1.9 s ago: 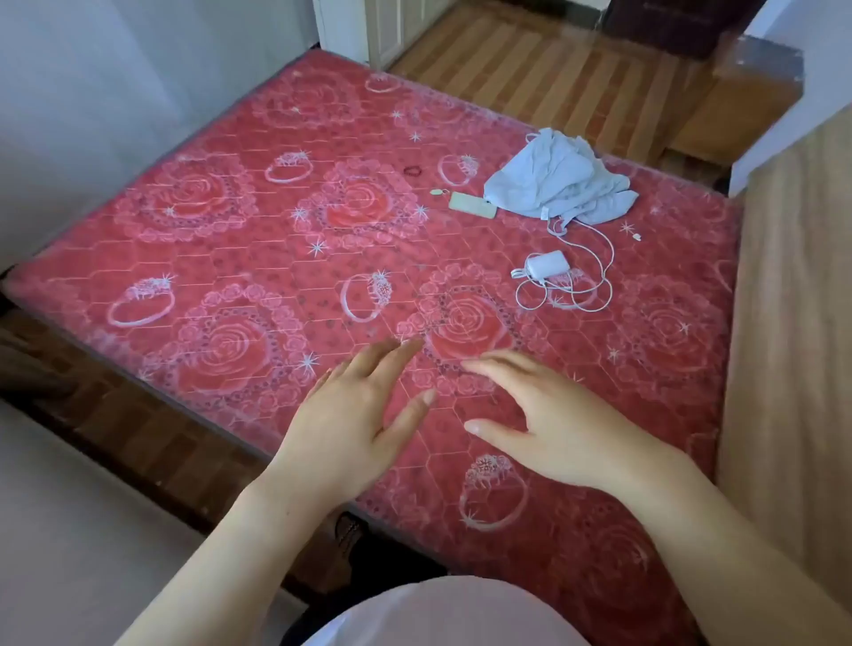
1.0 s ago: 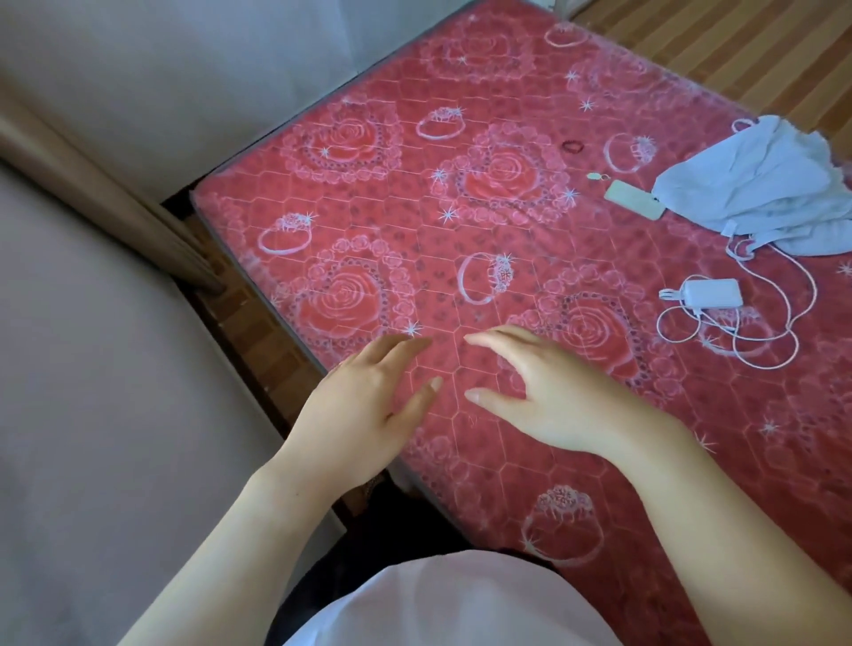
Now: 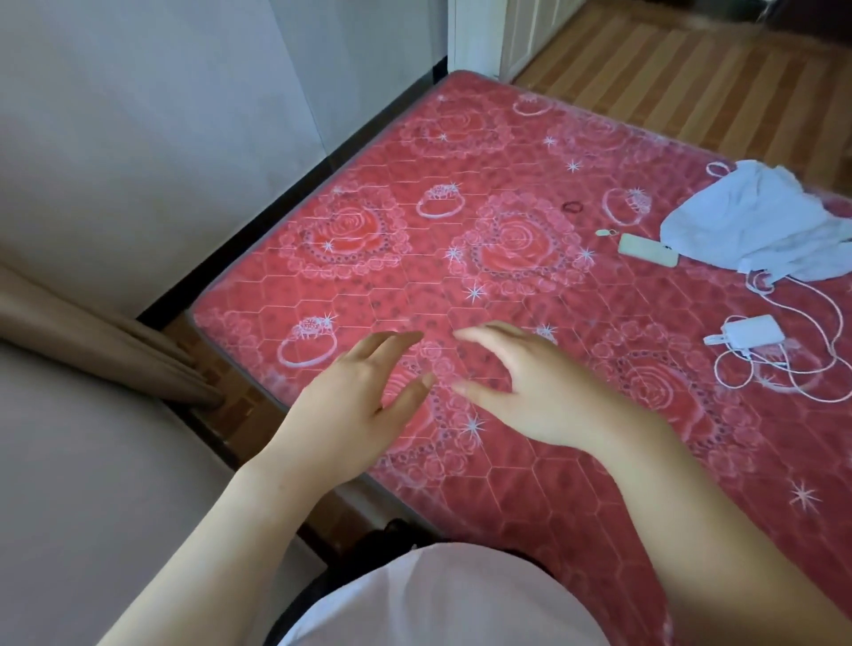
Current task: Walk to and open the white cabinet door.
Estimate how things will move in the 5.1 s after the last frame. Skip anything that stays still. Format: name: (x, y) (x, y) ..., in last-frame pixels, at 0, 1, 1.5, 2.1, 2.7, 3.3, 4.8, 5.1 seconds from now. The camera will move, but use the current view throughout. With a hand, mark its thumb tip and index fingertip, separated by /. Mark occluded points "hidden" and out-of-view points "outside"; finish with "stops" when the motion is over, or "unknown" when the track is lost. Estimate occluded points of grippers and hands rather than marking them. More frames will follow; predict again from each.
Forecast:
left hand: (436, 371)/(432, 323) (196, 163)/(225, 144) (137, 157)/(165, 141) (25, 92)/(66, 93) outside outside outside outside
right hand: (448, 377)/(446, 320) (218, 196)/(241, 165) (147, 165)/(175, 139) (39, 113)/(69, 92) outside/(10, 25) outside outside outside

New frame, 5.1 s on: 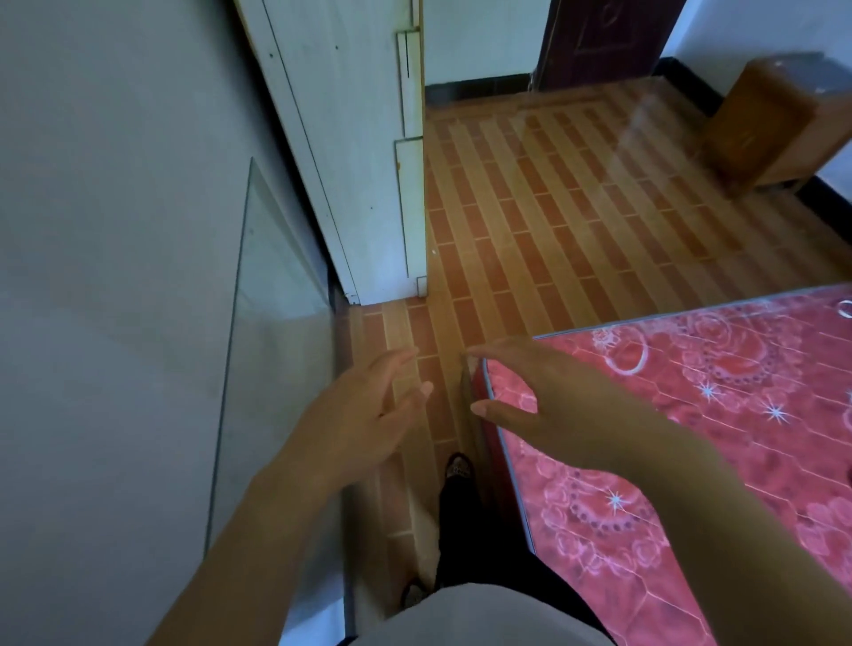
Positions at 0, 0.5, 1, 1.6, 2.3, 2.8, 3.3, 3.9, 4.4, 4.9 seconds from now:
left hand: (438, 383)/(429, 340) (449, 164)/(448, 158) (430, 64)/(435, 71) (519, 14)/(526, 13) outside outside outside outside outside outside
right hand: (469, 402)/(458, 339) (472, 177)/(464, 148) (442, 85)/(445, 61) (519, 31)/(528, 16) outside outside outside outside outside outside

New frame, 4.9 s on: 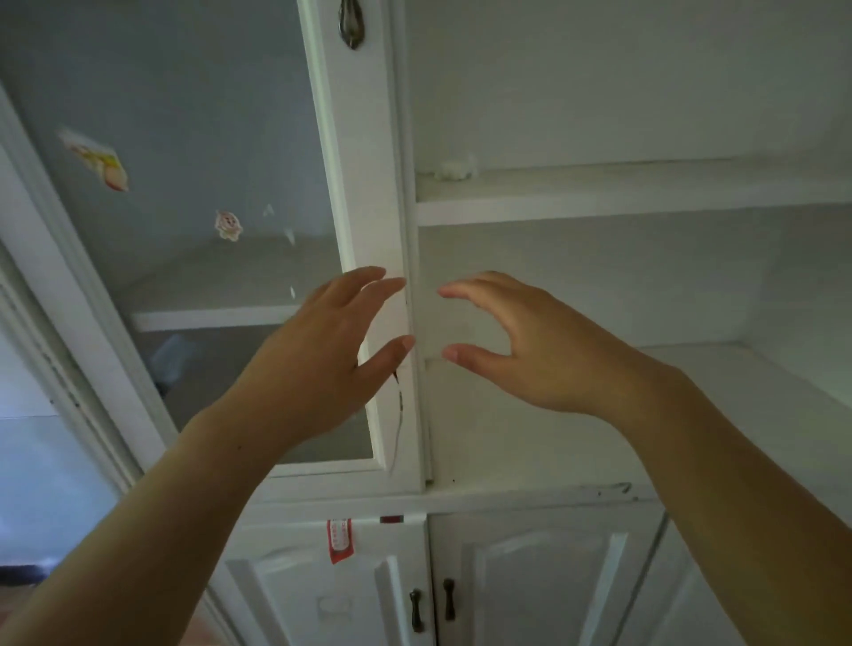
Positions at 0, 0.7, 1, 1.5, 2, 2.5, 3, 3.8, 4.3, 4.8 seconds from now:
white cabinet door with glass panel: (213, 160) (213, 160) (213, 160) (213, 160) outside outside outside outside outside outside
left hand: (417, 337)/(408, 271) (422, 101)/(396, 15) outside outside outside outside outside outside unknown
right hand: (439, 343)/(432, 277) (452, 121)/(435, 40) (429, 48)/outside (396, 7)/outside (393, 13)/outside (398, 46)/outside (427, 61)/outside (316, 180)/(349, 14) (186, 197)/outside (165, 195)/outside

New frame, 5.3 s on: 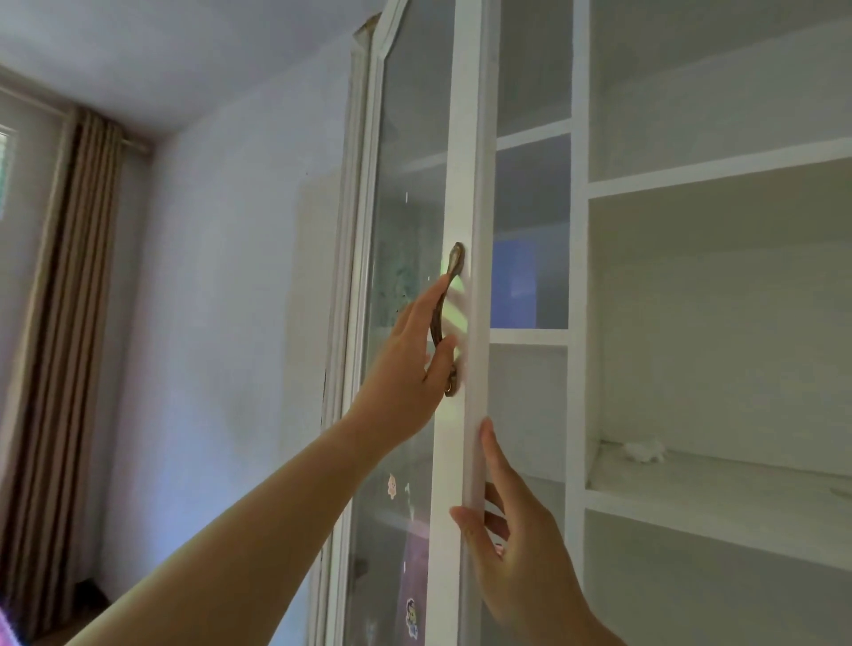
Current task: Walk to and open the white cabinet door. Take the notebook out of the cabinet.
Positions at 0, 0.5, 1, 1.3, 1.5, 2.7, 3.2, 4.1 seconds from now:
white cabinet door with glass panel: (410, 320) (385, 321) (337, 318) (322, 314) (313, 316) (299, 309) (291, 310) (248, 277)
left hand: (455, 334)/(455, 278) (373, 326)/(374, 266) (228, 318)/(224, 255) (177, 323)/(178, 258) (134, 307)/(157, 259) (65, 316)/(93, 268) outside/(25, 280) (361, 377)/(368, 335)
right hand: (444, 509)/(490, 424) (345, 517)/(395, 423) (174, 519)/(207, 421) (100, 511)/(144, 415) (78, 509)/(120, 413) outside/(30, 410) (36, 483)/(81, 406) (416, 403)/(423, 357)

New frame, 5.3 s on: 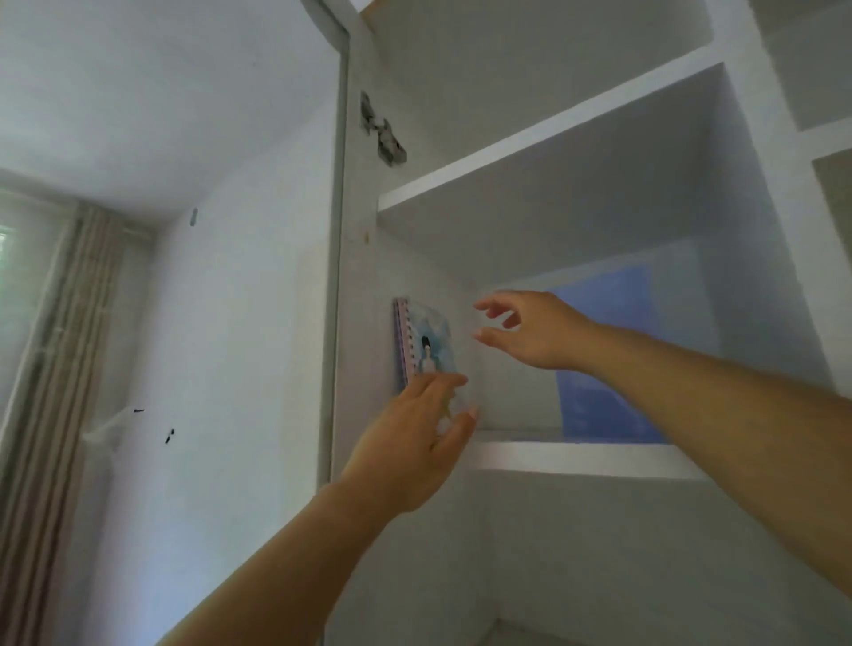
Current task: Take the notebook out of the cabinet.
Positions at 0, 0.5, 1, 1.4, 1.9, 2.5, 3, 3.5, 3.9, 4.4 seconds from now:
small illustrated spiral notebook: (426, 353) (426, 353) (429, 364) (446, 366) (458, 363) (469, 365) (487, 406) (569, 407) hidden hidden
left hand: (480, 406)/(473, 376) (470, 422)/(489, 415) (468, 422)/(485, 430) (472, 425)/(484, 440) (472, 424)/(484, 442) (447, 421)/(460, 415) (465, 473)/(467, 442) (558, 572)/(489, 470) unknown
right hand: (469, 330)/(473, 304) (428, 305)/(431, 289) (404, 319)/(410, 290) (414, 322)/(423, 287) (427, 317)/(435, 281) (442, 318)/(444, 284) (486, 392)/(475, 369) (625, 353)/(616, 310) unknown

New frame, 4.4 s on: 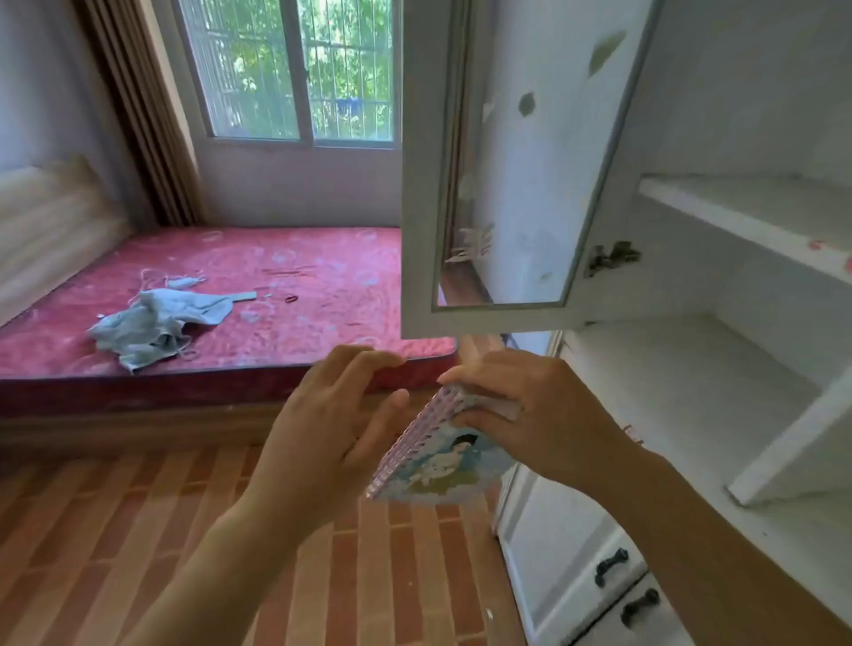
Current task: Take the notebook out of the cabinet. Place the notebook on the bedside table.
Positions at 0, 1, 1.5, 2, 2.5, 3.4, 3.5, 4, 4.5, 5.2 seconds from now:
small illustrated spiral notebook: (446, 450) outside outside outside outside outside outside outside outside outside
left hand: (405, 390)/(407, 363) outside outside outside outside outside outside outside outside outside
right hand: (454, 415)/(440, 384) outside outside outside outside outside outside outside outside outside

